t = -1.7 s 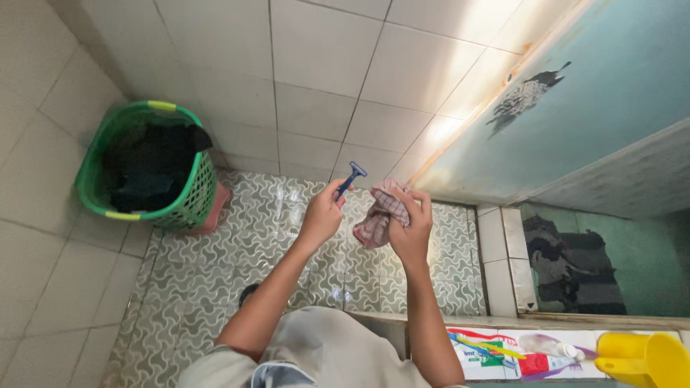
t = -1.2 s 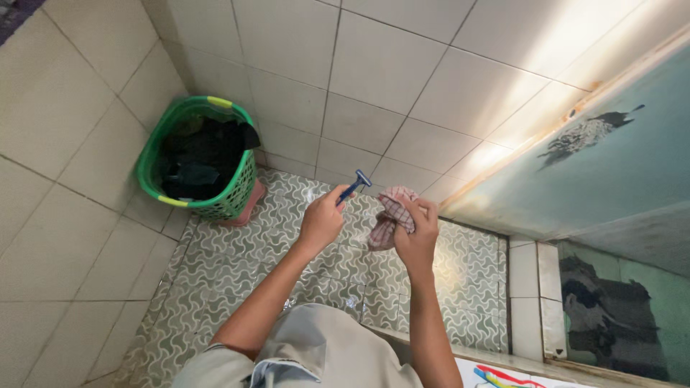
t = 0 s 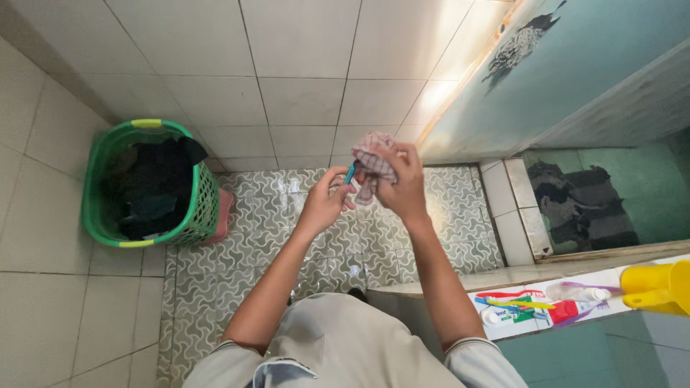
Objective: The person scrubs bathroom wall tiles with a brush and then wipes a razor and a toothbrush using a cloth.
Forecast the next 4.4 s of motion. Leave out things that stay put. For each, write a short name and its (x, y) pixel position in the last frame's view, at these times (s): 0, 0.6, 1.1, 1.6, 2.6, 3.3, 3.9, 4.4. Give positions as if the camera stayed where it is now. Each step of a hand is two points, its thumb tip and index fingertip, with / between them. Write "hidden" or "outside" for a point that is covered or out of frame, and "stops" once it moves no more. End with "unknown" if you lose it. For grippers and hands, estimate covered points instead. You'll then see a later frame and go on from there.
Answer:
blue disposable razor: (350, 172) outside (319, 135) (266, 149) (216, 154) (428, 188) (493, 290) (451, 245)
pink checkered cloth: (372, 162) (396, 176) (344, 164) (288, 182) (193, 178) (442, 209) (479, 345) (479, 336)
left hand: (348, 187)/(349, 171) (381, 188)/(376, 166) (336, 180)/(326, 158) (283, 184)/(266, 165) (217, 188)/(214, 169) (412, 208)/(421, 189) (477, 298)/(491, 289) (450, 252)/(457, 243)
right hand: (389, 178)/(378, 151) (396, 190)/(390, 168) (357, 179)/(336, 164) (304, 187)/(287, 171) (225, 189)/(204, 169) (440, 222)/(445, 192) (501, 360)/(508, 330) (470, 259)/(472, 245)

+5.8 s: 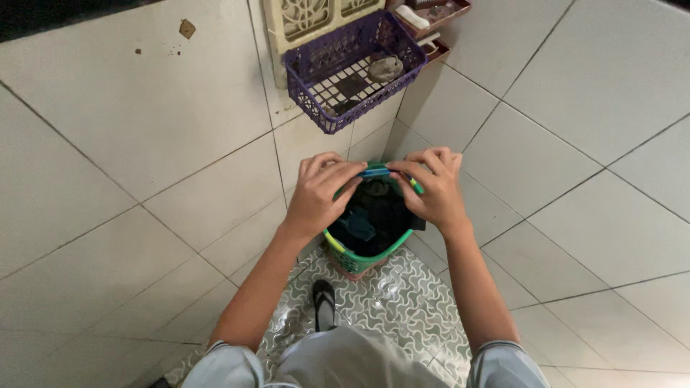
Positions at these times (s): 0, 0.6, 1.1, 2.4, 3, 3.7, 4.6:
blue disposable razor: (375, 171) (365, 89) (372, 94) hidden hidden hidden hidden
left hand: (359, 183)/(362, 166) (356, 100)/(362, 88) (364, 92)/(367, 81) outside outside outside outside
right hand: (392, 175)/(391, 166) (382, 88)/(376, 81) (390, 93)/(380, 88) outside outside outside outside

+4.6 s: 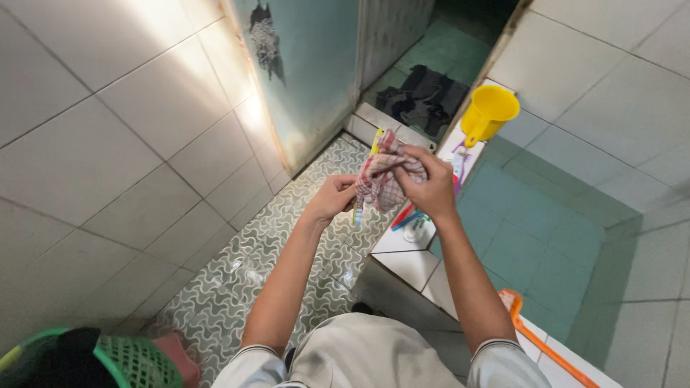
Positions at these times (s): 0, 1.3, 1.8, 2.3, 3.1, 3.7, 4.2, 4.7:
pink checkered cloth: (386, 175) (200, 311) (170, 329) (146, 342) (126, 258) (161, 300) (171, 271) (192, 284)
yellow toothbrush: (368, 176) (194, 291) (124, 316) (88, 305) (71, 315) (140, 298) (178, 286) (179, 283)
left hand: (364, 185)/(369, 191) (195, 304)/(192, 307) (163, 309)/(162, 309) (114, 311)/(116, 296) (99, 301)/(113, 292) (167, 307)/(151, 300) (193, 286)/(172, 279) (200, 292)/(178, 280)
right hand: (396, 171)/(401, 152) (221, 275)/(208, 262) (191, 303)/(178, 291) (166, 316)/(155, 298) (153, 222)/(140, 207) (184, 286)/(151, 288) (187, 253)/(168, 244) (208, 275)/(188, 270)

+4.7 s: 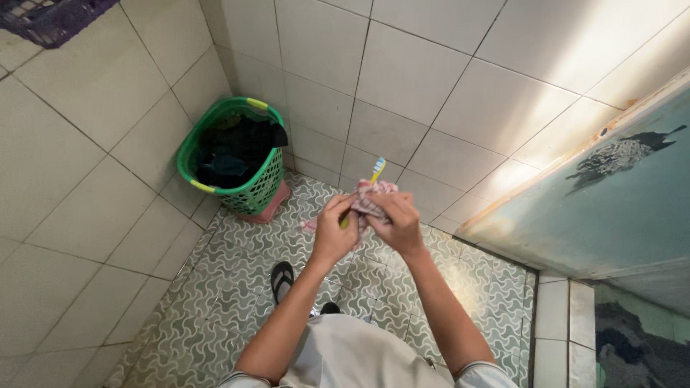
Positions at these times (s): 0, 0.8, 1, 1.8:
pink checkered cloth: (371, 205) (388, 207) (368, 221) (378, 207)
yellow toothbrush: (363, 193) (372, 206) (368, 192) (362, 207)
left hand: (353, 210)/(359, 190) (372, 222)/(372, 203) (360, 214)/(365, 198) (355, 227)/(359, 205)
right hand: (369, 211)/(373, 194) (394, 199)/(398, 183) (366, 231)/(366, 215) (383, 202)/(384, 184)

